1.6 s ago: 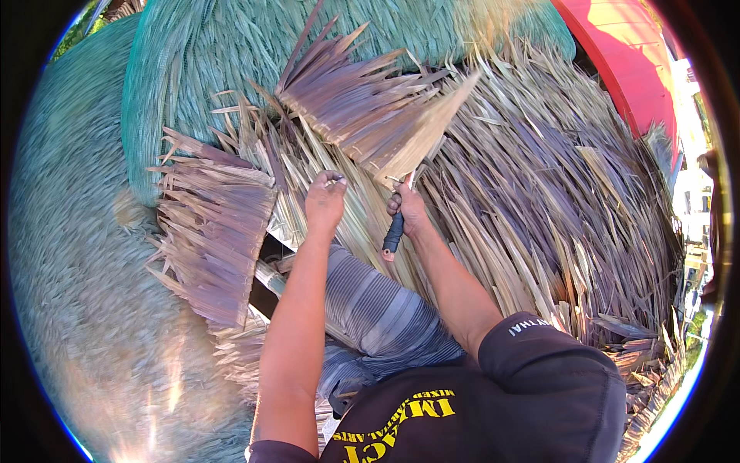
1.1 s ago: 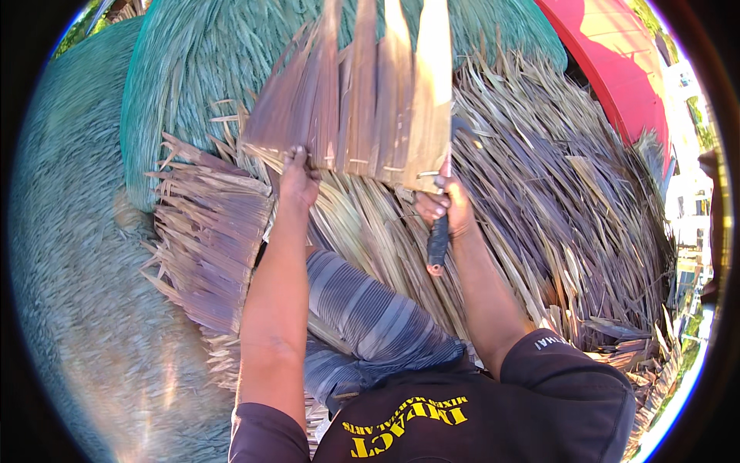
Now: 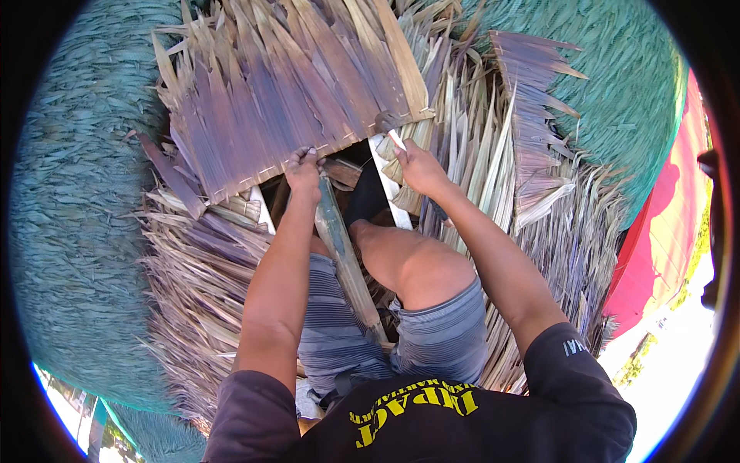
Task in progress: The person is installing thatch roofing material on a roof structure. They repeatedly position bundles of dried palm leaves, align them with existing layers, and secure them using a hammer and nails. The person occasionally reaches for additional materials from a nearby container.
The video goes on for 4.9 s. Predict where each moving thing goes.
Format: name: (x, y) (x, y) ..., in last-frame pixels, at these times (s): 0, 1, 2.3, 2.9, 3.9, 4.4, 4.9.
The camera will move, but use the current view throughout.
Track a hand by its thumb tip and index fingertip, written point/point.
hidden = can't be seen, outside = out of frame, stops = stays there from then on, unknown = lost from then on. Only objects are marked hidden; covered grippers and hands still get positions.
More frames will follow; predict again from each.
claw hammer with black grip: (407, 156) (415, 150) (403, 142) (389, 107) (290, 188) (284, 192) (277, 196)
palm thatch panel: (295, 98) (297, 102) (299, 110) (280, 103) stops
left hand: (313, 148)/(312, 147) (365, 136)/(362, 130) (333, 141)/(330, 142) (321, 146)/(318, 141) (235, 209)/(231, 204) (258, 190)/(254, 185) (261, 192)/(255, 186)
right hand: (397, 147)/(405, 152) (409, 155)/(418, 160) (400, 148)/(410, 149) (368, 81)/(356, 106) (279, 194)/(297, 194) (282, 199)/(298, 199) (269, 200)/(284, 197)

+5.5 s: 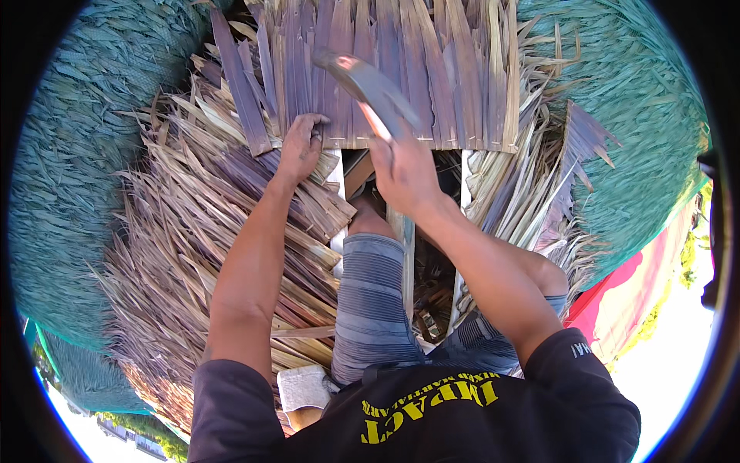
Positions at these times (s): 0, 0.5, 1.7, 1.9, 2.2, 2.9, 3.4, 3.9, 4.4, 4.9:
claw hammer with black grip: (379, 125) (502, 176) (504, 255) (506, 254) (508, 251) (582, 308) (578, 224) (490, 186) (487, 190) (488, 193)
palm thatch panel: (580, 162) (580, 162) (580, 162) (580, 162) (580, 162) (577, 194) (428, 54) (383, 81) (405, 95) (404, 102)
left hand: (312, 138)/(322, 119) (415, 140)/(414, 127) (569, 268)/(568, 261) (572, 262)/(571, 255) (573, 259)/(572, 251) (575, 197)/(567, 186) (408, 111)/(400, 106) (366, 143)/(362, 140) (451, 164)/(449, 158) (452, 164)/(452, 156)
right hand: (367, 152)/(377, 143) (502, 142)/(483, 161) (510, 247)/(507, 251) (510, 240)/(504, 248) (518, 236)/(513, 242) (588, 301)/(583, 290) (576, 215)/(569, 212) (491, 190)/(488, 196) (488, 192)/(484, 197) (488, 201)/(487, 202)

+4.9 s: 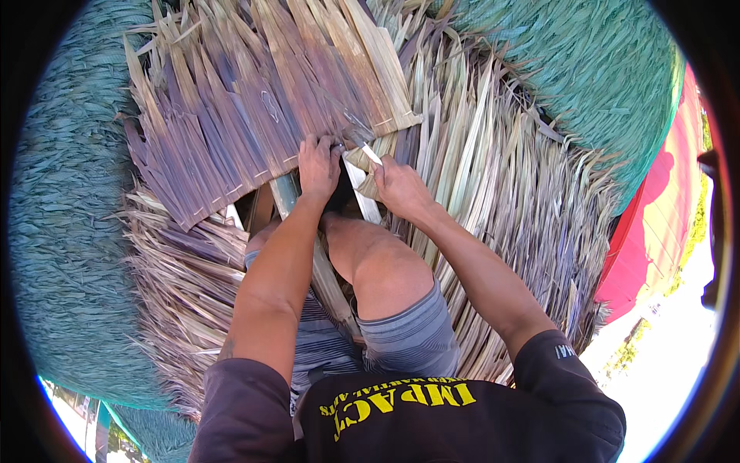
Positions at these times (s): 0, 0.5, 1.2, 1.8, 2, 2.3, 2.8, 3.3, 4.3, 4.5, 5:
claw hammer with black grip: (377, 160) (384, 160) (375, 168) (284, 157) (271, 195) (272, 204) (280, 190) (252, 200) (228, 175) (157, 117) (169, 284)
palm thatch panel: (272, 116) (271, 115) (269, 119) (195, 143) stops
left hand: (337, 148)/(333, 140) (304, 150)/(301, 150) (309, 152)/(308, 152) (266, 181)/(254, 171) (250, 203)/(243, 197) (233, 219)/(230, 208) (228, 204)/(226, 198) (237, 203)/(234, 198) (220, 199)/(218, 180) (197, 185)/(200, 172) (231, 347)/(229, 340)
right hand: (377, 169)/(386, 169) (383, 164)/(390, 166) (368, 166)/(376, 162) (260, 132)/(243, 162) (249, 168)/(233, 185) (248, 187)/(248, 196) (268, 195)/(285, 190) (250, 213)/(261, 203) (219, 186)/(233, 174) (156, 138)/(169, 124) (175, 302)/(177, 287)

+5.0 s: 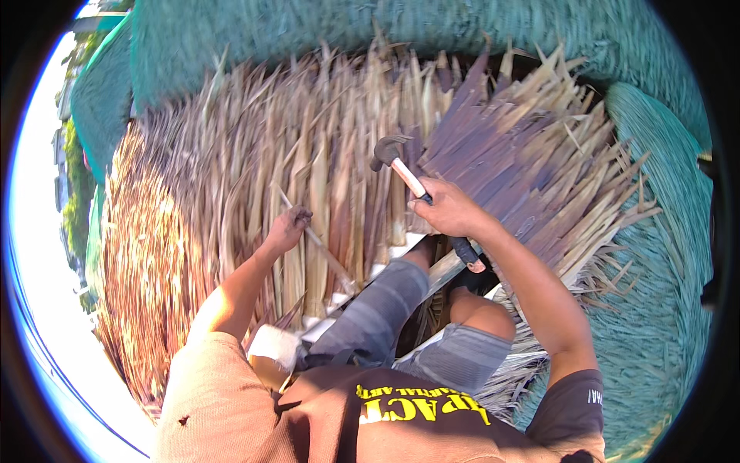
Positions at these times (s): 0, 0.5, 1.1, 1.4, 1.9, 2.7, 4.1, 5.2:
claw hammer with black grip: (425, 197) (244, 384) (228, 371) (214, 375) (195, 370) (202, 370) (180, 425) (212, 438)
palm thatch panel: hidden (192, 446) (192, 446) (200, 451) (213, 440) stops
left hand: (305, 220)/(310, 214) (208, 324)/(204, 318) (177, 388)/(167, 401) (187, 415)/(192, 417) (221, 390)/(219, 384) (235, 378)/(218, 380) (240, 373)/(221, 372) (237, 438)/(235, 435)
right hand: (411, 206)/(419, 202) (253, 393)/(252, 387) (235, 380)/(233, 371) (218, 384)/(220, 375) (201, 378)/(204, 372) (208, 382)/(206, 369) (183, 435)/(181, 422) (216, 445)/(214, 435)

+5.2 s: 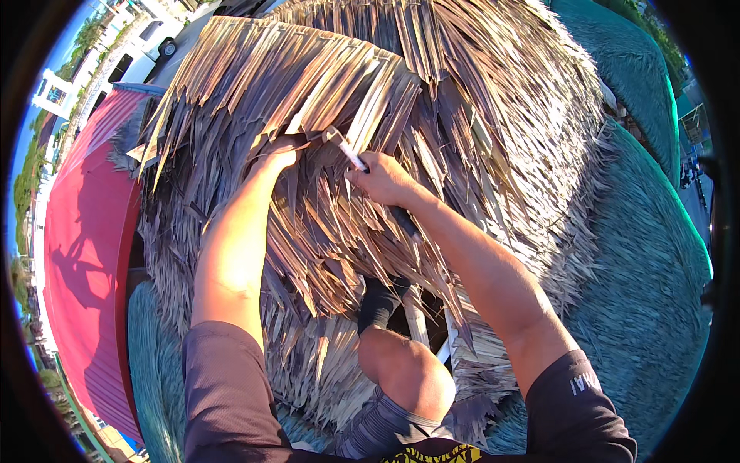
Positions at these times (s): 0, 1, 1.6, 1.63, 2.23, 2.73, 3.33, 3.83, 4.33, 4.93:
claw hammer with black grip: (364, 169) (449, 179) (568, 313) (563, 315) (524, 348) (522, 389) (511, 382) (513, 389) (503, 389) (520, 410)
stack of palm thatch panels: (335, 231) (363, 251) (442, 307) (440, 308) (449, 340) (452, 345) (418, 328) (428, 340) (443, 329) (450, 334)
left hand: (303, 143)/(302, 131) (346, 202)/(324, 168) (396, 360)/(417, 324) (394, 363)/(414, 325) (405, 407)/(421, 378) (410, 374)/(451, 363) (342, 315)/(339, 298) (357, 356)/(345, 325) (380, 317)/(363, 303) (454, 354)/(490, 325)
right hand: (349, 172)/(364, 171) (427, 170)/(444, 162) (553, 305)/(571, 297) (553, 312)/(573, 303) (511, 348)/(530, 336) (516, 379)/(521, 377) (506, 372)/(512, 369) (506, 384)/(508, 378) (499, 380)/(500, 375) (528, 397)/(529, 395)

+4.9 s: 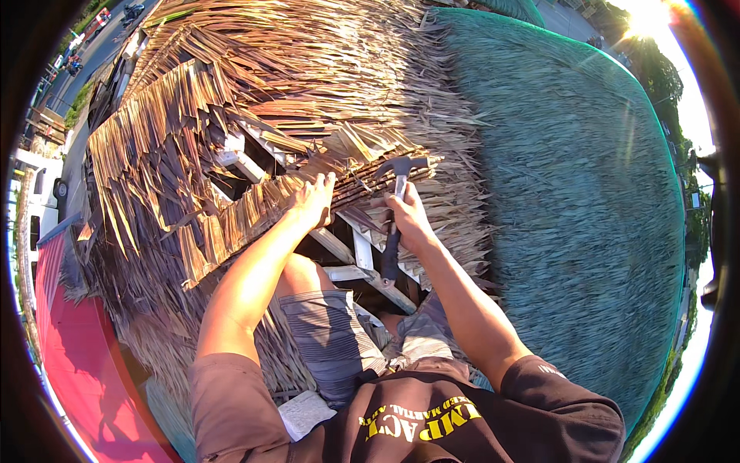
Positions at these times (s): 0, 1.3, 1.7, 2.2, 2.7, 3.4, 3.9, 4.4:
claw hammer with black grip: (397, 208) (496, 259) (500, 279) (485, 323) (428, 355) (299, 398) (322, 361) (361, 357)
stack of palm thatch panels: (312, 203) (384, 165) (516, 260) (547, 277) (496, 355) (316, 448) (326, 393) (337, 390)
left hand: (321, 212)/(329, 173) (361, 151)/(366, 136) (467, 264)/(486, 247) (494, 288)/(500, 299) (439, 335)/(458, 334) (365, 360)/(366, 365) (410, 305)/(411, 307) (455, 299)/(460, 301)
right hand: (388, 191)/(389, 190) (488, 245)/(492, 234) (491, 299)/(505, 274) (470, 326)/(485, 322) (441, 343)/(431, 344) (306, 403)/(292, 417) (327, 368)/(318, 374) (381, 362)/(376, 360)

